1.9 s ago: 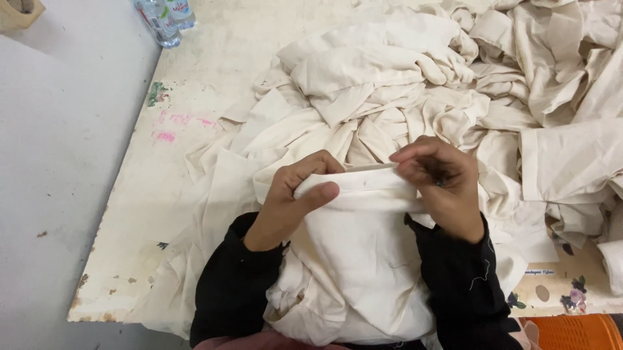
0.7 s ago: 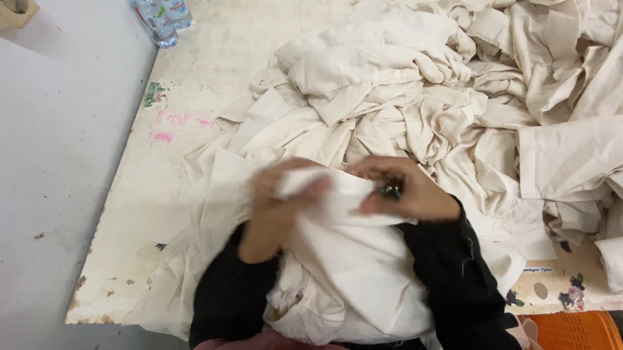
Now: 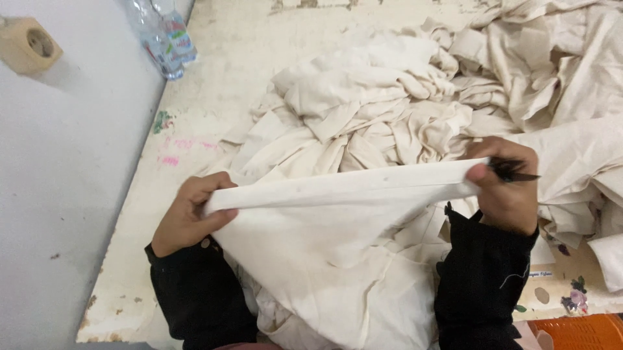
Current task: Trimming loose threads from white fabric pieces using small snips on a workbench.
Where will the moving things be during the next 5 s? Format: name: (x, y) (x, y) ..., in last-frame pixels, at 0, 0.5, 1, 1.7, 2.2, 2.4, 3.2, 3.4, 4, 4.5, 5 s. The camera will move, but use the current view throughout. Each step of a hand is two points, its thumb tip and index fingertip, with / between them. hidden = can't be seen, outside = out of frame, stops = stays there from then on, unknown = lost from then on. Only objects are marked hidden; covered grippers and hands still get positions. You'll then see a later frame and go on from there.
white buttoned shirt: (341, 248) (325, 212) (327, 225) (322, 225) (329, 232) (331, 231) (334, 236) (331, 229) (340, 231) stops
small black thread snips: (509, 171) (428, 160) (404, 195) (373, 182) (392, 192) (401, 188) (415, 175) (433, 155) (370, 181) (368, 181) (396, 185)
left hand: (240, 199)/(231, 203) (204, 118)/(151, 96) (319, 161)/(331, 158) (329, 180)/(332, 169) (339, 181)/(342, 172) (340, 180)/(344, 171) (297, 142)/(332, 141) (310, 152)/(323, 149) (340, 184)/(345, 218) (338, 187)/(351, 204) (347, 186)/(365, 190)
right hand: (474, 172)/(468, 167) (415, 130)/(413, 135) (374, 182)/(374, 184) (358, 186)/(367, 176) (373, 190)/(381, 185) (373, 202)/(405, 164) (388, 161)/(398, 157) (401, 145)/(423, 142) (363, 186)/(364, 174) (364, 183)/(363, 172) (364, 193)/(378, 172)

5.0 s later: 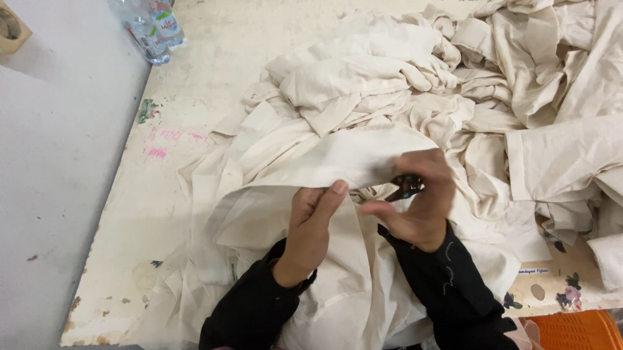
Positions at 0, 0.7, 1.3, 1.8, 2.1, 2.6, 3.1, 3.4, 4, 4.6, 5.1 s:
white buttoned shirt: (339, 233) (322, 228) (329, 231) (325, 226) (333, 235) (334, 236) (332, 228) (332, 237) (338, 236) (325, 229) (334, 223)
small black thread snips: (404, 187) (403, 187) (372, 186) (420, 171) (380, 181) (373, 188) (423, 156) (384, 188) (370, 193) (426, 181) (423, 178)
left hand: (350, 186)/(369, 191) (321, 174)/(310, 155) (336, 191)/(339, 191) (305, 183)/(309, 169) (333, 194)/(339, 185) (337, 197)/(343, 187) (292, 171)/(319, 159) (321, 182)/(331, 172) (339, 193)/(352, 185) (262, 145)/(288, 138) (312, 177)/(301, 162)
right hand: (369, 194)/(384, 172) (381, 198)/(392, 161) (357, 191)/(366, 168) (391, 176)/(411, 142) (369, 185)/(376, 168) (368, 191)/(371, 180) (409, 136)/(405, 145) (368, 191)/(383, 171) (364, 193)/(368, 188) (411, 145)/(404, 152) (402, 180)/(426, 154)

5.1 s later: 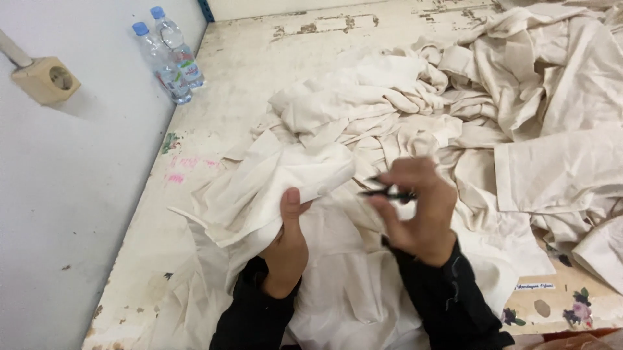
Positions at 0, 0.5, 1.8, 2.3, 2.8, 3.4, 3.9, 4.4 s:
white buttoned shirt: (316, 233) (325, 240) (339, 250) (329, 235) (329, 229) (320, 238) (313, 237) (323, 238)
small black thread snips: (387, 190) (356, 199) (413, 184) (435, 191) (425, 175) (366, 225) (380, 191) (385, 192)
left hand: (294, 192)/(288, 180) (304, 194)/(294, 174) (344, 223)/(338, 191) (270, 137)/(267, 134) (261, 126)/(243, 122) (294, 170)/(288, 170) (258, 155)/(248, 169) (325, 177)/(327, 185)
right hand: (369, 192)/(389, 168) (348, 205)/(354, 195) (388, 159)/(386, 167) (423, 157)/(408, 164) (395, 163)/(388, 163) (330, 207)/(330, 201) (347, 175)/(342, 174) (351, 177)/(346, 173)

